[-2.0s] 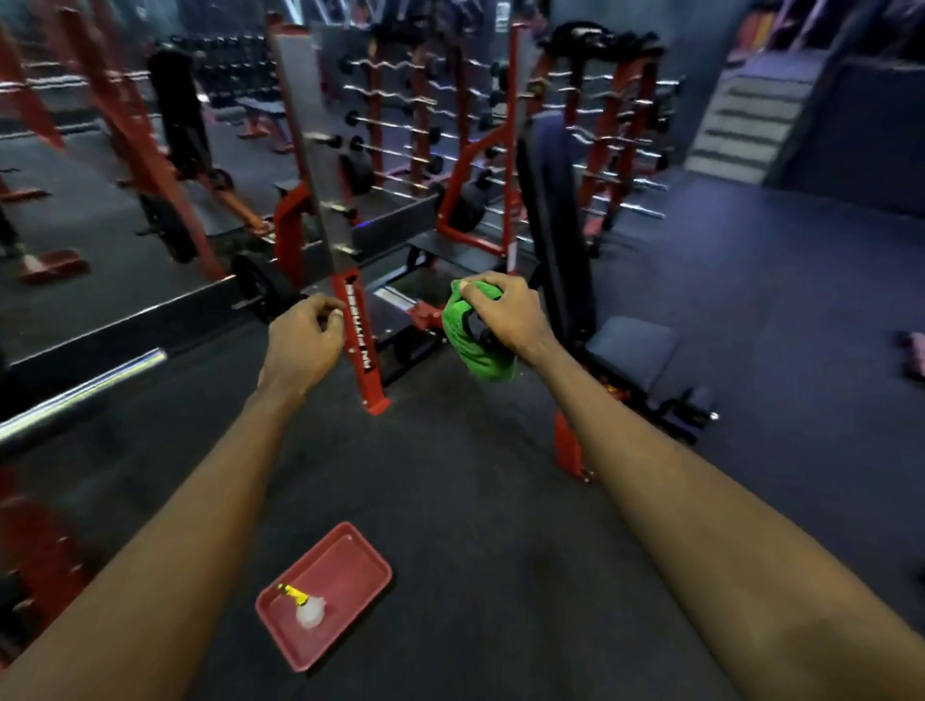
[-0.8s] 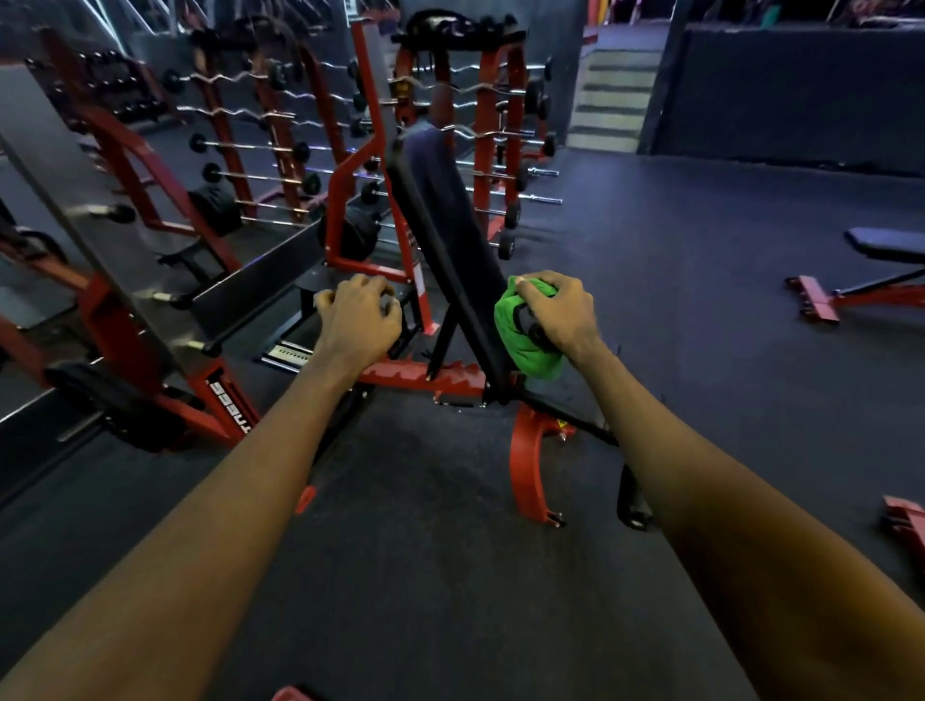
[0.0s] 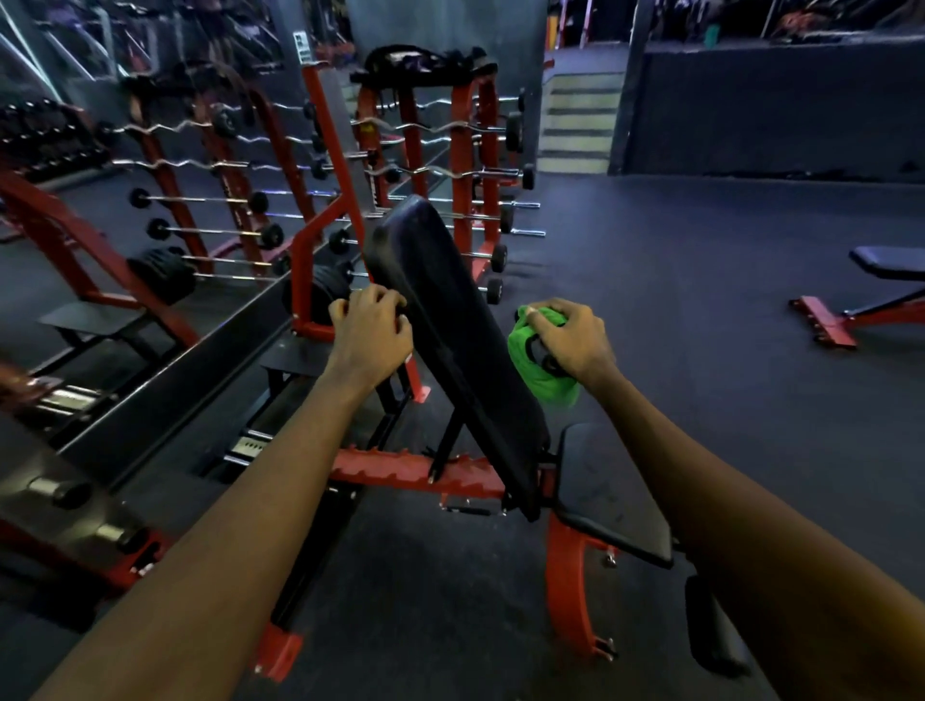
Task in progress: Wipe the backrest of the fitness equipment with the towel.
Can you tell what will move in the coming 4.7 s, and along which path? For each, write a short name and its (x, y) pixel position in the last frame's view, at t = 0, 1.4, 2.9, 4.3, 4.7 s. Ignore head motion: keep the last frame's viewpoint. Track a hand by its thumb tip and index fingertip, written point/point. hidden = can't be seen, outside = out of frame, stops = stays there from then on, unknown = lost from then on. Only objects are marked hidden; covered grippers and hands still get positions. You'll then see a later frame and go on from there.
green towel: (536, 357) (430, 229) (431, 238) hidden (418, 272)
left hand: (401, 316)/(401, 306) (401, 233)/(394, 209) (404, 229)/(392, 211) unknown
right hand: (529, 309)/(526, 309) (433, 212)/(430, 201) (428, 232)/(423, 222) unknown

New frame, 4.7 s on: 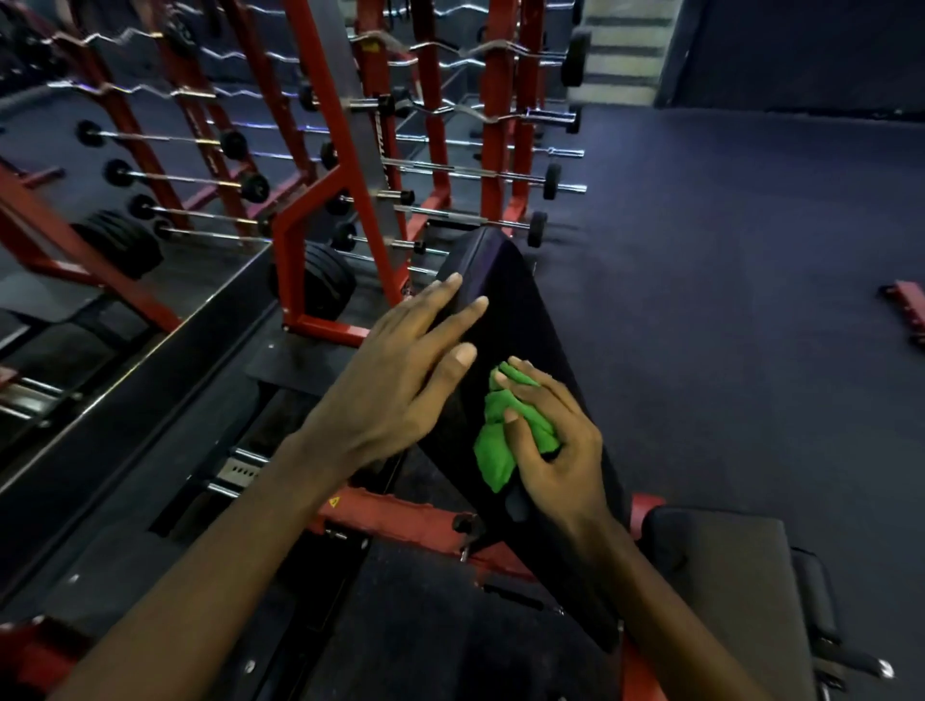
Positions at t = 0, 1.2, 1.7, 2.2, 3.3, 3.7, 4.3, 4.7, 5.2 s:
green towel: (507, 426) (463, 440) (485, 464) (503, 454) (540, 486) (530, 477) (539, 490) (531, 459) (558, 490)
left hand: (461, 340)/(480, 291) (474, 298)/(481, 244) (494, 349)/(509, 304) (498, 365)/(503, 336) (504, 386)/(500, 353) (507, 388)/(499, 357) (513, 385)/(507, 346) (513, 386)/(503, 349) (519, 404)/(507, 371)
right hand: (513, 413)/(504, 382) (427, 447)/(414, 421) (471, 466)/(465, 433) (499, 443)/(495, 410) (549, 463)/(560, 449) (528, 474)/(555, 440) (540, 499)/(557, 465) (530, 467)/(545, 430) (533, 493)/(552, 450)

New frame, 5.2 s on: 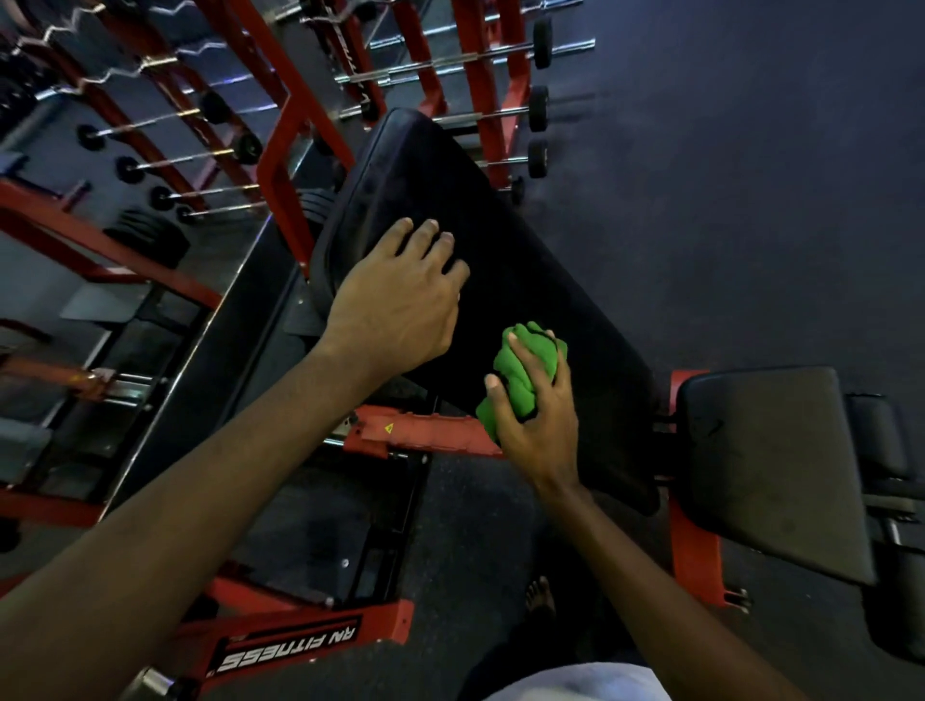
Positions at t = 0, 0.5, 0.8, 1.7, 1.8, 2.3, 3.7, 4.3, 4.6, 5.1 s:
green towel: (519, 370) (511, 362) (558, 396) (568, 394) (596, 411) (585, 420) (638, 437) (628, 433) (629, 441) (632, 446)
left hand: (452, 291)/(443, 262) (458, 296)/(449, 259) (462, 310)/(478, 272) (504, 333)/(498, 284) (505, 333)/(498, 286) (544, 365)/(540, 317) (588, 419)/(593, 368) (596, 417)/(600, 371) (604, 405)/(608, 366) (617, 413)/(618, 378)
right hand: (493, 377)/(510, 333) (498, 375)/(505, 336) (547, 403)/(556, 366) (564, 395)/(569, 371) (590, 407)/(596, 392) (575, 423)/(582, 396) (637, 431)/(644, 429) (626, 417)/(630, 418) (614, 431)/(624, 419) (617, 439)/(629, 423)

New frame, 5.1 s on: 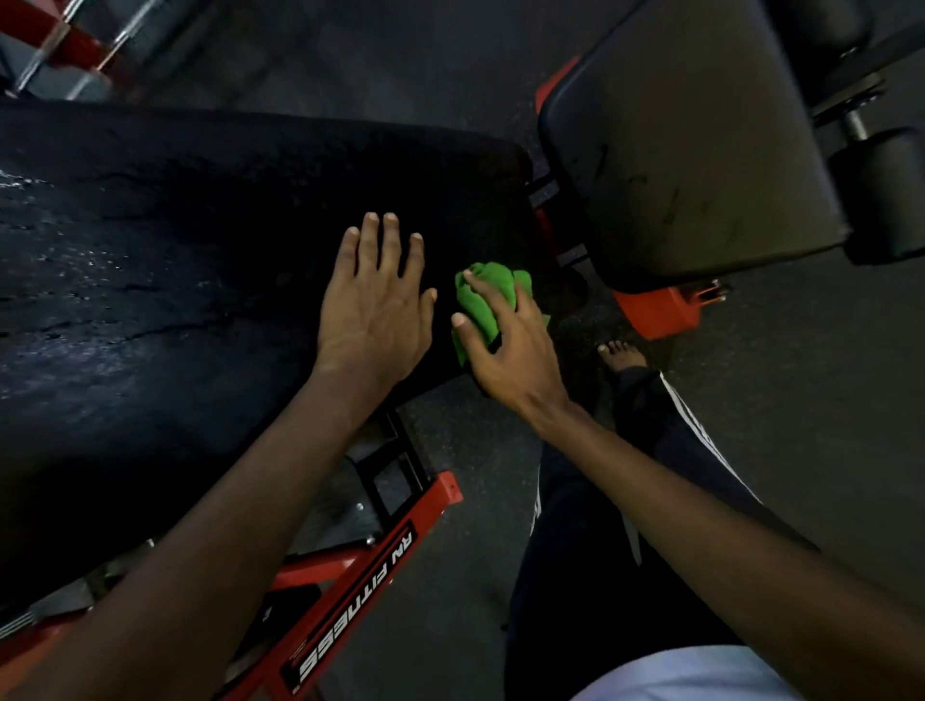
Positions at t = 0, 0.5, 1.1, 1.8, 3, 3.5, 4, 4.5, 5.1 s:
green towel: (487, 301) (492, 302) (507, 305) (530, 277) (490, 195) (490, 204) (487, 190) (480, 133) (487, 155)
left hand: (431, 283)/(408, 223) (440, 273)/(412, 226) (461, 275)/(444, 221) (466, 272)/(448, 218) (464, 268)/(448, 215) (460, 251)/(435, 202) (461, 250)/(436, 200) (460, 251)/(435, 199) (425, 190)/(398, 135)
right hand: (459, 310)/(470, 268) (472, 303)/(475, 269) (490, 306)/(493, 278) (526, 266)/(529, 255) (479, 176)/(479, 160) (481, 196)/(477, 173) (478, 191)/(474, 170) (477, 109)/(482, 105) (479, 142)/(483, 130)

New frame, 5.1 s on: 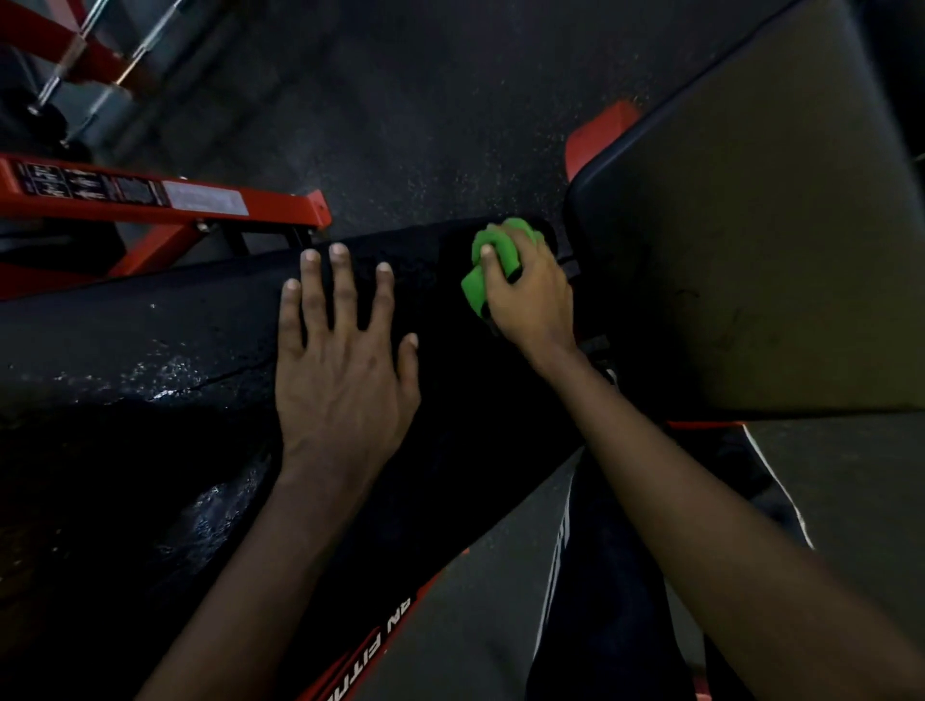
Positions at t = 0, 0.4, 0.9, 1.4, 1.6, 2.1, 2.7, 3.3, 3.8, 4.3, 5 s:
green towel: (494, 260) (453, 273) (472, 236) (464, 273) (472, 251) (425, 301) (354, 254) (365, 266) (379, 234) (501, 220) (517, 216)
left hand: (405, 333)/(372, 263) (406, 328)/(373, 255) (409, 326)/(377, 256) (410, 327)/(376, 255) (411, 325)/(377, 256) (207, 347)/(127, 259) (209, 362)/(119, 267) (212, 357)/(128, 266) (206, 359)/(125, 267) (222, 351)/(132, 270) (410, 318)/(382, 257)
right hand: (484, 249)/(491, 227) (442, 266)/(441, 243) (428, 265)/(438, 202) (446, 284)/(441, 250) (454, 259)/(447, 223) (401, 299)/(397, 258) (331, 247)/(330, 212) (338, 253)/(340, 233) (364, 229)/(375, 215) (487, 189)/(509, 188) (502, 186)/(520, 193)

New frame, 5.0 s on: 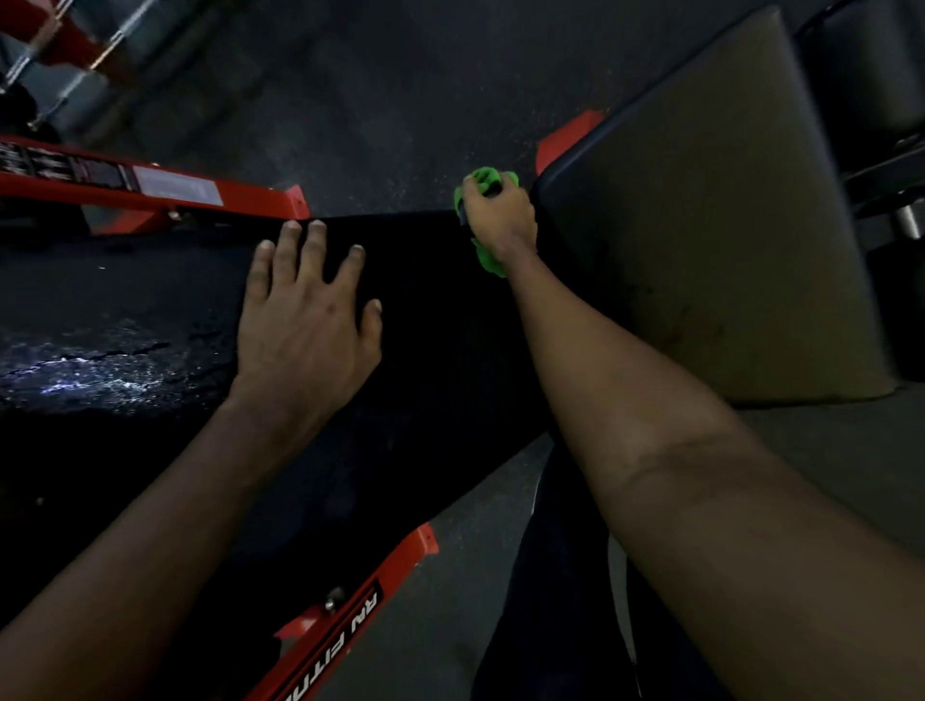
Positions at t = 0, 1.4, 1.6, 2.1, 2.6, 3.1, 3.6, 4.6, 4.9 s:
green towel: (484, 211) (348, 444) (284, 289) (263, 414) (216, 382) (54, 205) (59, 300) outside outside
left hand: (369, 298)/(344, 239) (118, 306)/(45, 226) (38, 396)/outside (47, 393)/outside outside outside outside outside outside
right hand: (470, 181)/(488, 190) (313, 460)/(314, 416) (252, 289)/(257, 260) (223, 423)/(228, 370) (180, 401)/(197, 336) (2, 208)/(37, 184) outside/(39, 263) outside outside

